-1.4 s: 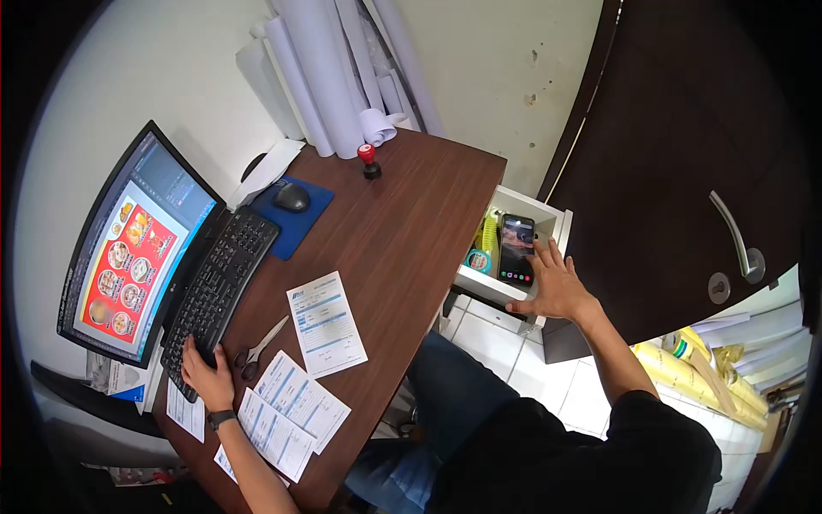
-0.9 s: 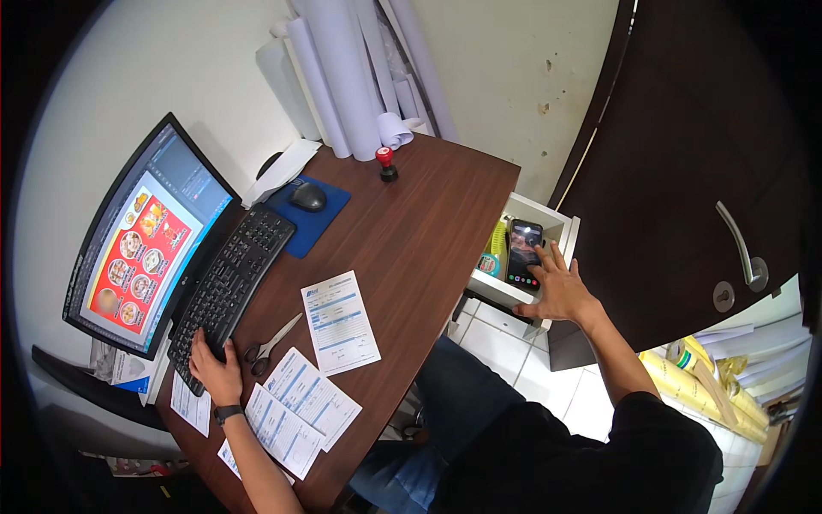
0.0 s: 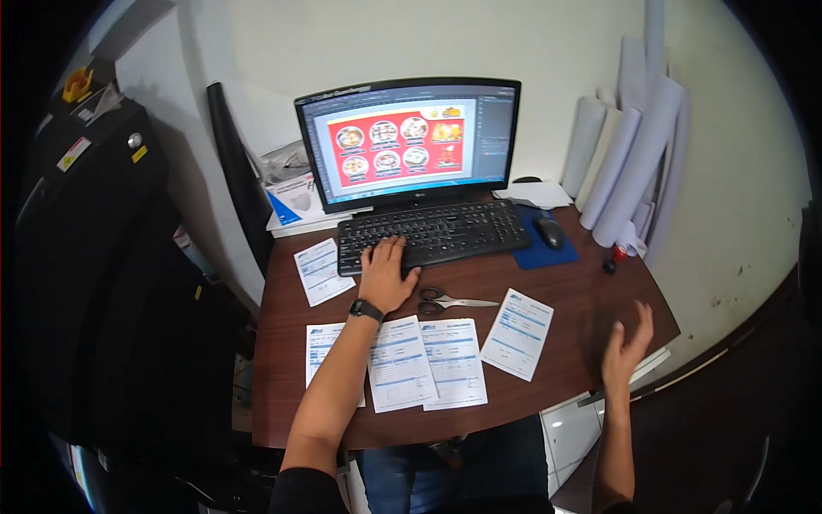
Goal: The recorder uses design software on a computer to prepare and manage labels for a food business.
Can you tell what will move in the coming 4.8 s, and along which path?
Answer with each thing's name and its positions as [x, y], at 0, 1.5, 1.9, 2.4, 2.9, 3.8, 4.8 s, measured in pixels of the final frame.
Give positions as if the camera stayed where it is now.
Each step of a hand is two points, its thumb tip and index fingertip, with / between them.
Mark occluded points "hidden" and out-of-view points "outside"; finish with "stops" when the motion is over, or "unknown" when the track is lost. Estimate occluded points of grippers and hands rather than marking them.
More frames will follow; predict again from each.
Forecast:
right hand: [620, 323]/[642, 303] [543, 232]/[544, 220] stops

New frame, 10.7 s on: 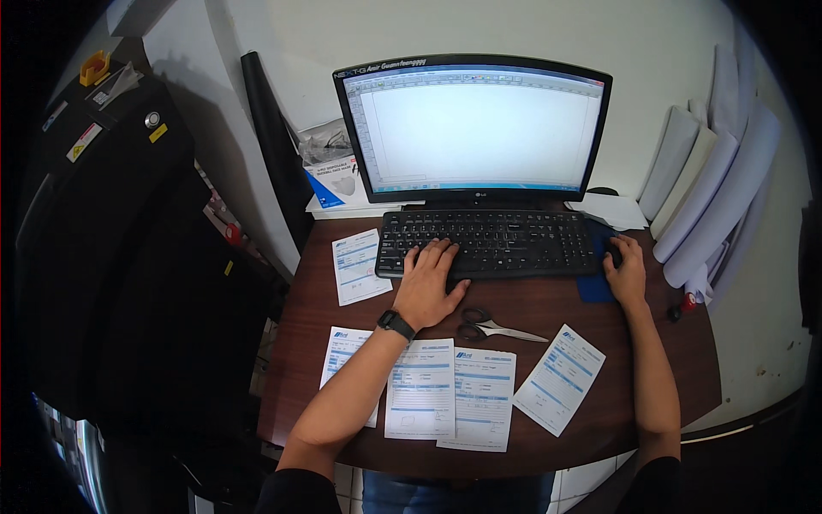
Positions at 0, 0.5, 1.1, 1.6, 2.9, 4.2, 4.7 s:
right hand: [609, 256]/[613, 239] [609, 255]/[613, 239] [608, 254]/[612, 237] [607, 253]/[612, 236] [608, 256]/[611, 240] [607, 246]/[623, 225] [606, 246]/[622, 225]

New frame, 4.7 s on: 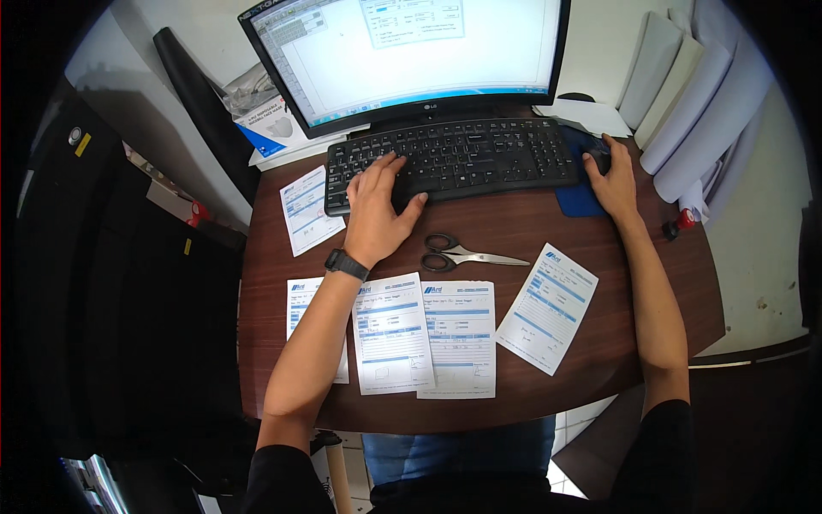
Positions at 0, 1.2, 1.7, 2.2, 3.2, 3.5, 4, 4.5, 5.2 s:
blue and white order form: [547, 308] [547, 308] [554, 311] [559, 319] stops
left hand: [422, 201]/[404, 158] [488, 303]/[509, 249] [546, 401]/[551, 366] [553, 416]/[575, 362] outside/[469, 498] outside/[461, 508] outside/[467, 497] outside/[445, 444] [336, 196]/[320, 190]

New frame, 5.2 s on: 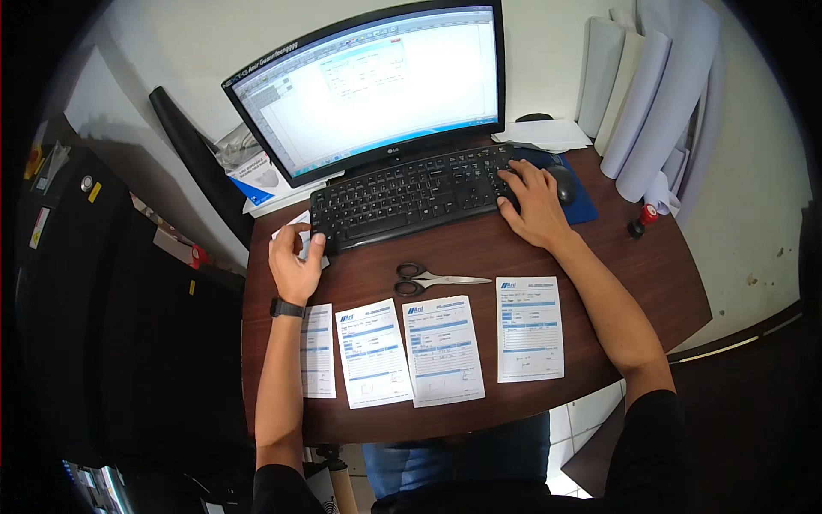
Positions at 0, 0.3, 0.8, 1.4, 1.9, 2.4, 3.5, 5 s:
left hand: [321, 235]/[308, 230] [348, 242]/[317, 214] [361, 241]/[318, 211] [362, 249]/[312, 208] [361, 249]/[315, 209] [360, 250]/[312, 210] [362, 248]/[314, 209] [368, 248]/[320, 210]
right hand: [504, 199]/[505, 174] [507, 199]/[506, 176] [518, 195]/[520, 178] [526, 190]/[524, 181] [505, 200]/[508, 172] [516, 187]/[517, 167] [533, 183]/[527, 174] [553, 175]/[554, 163]

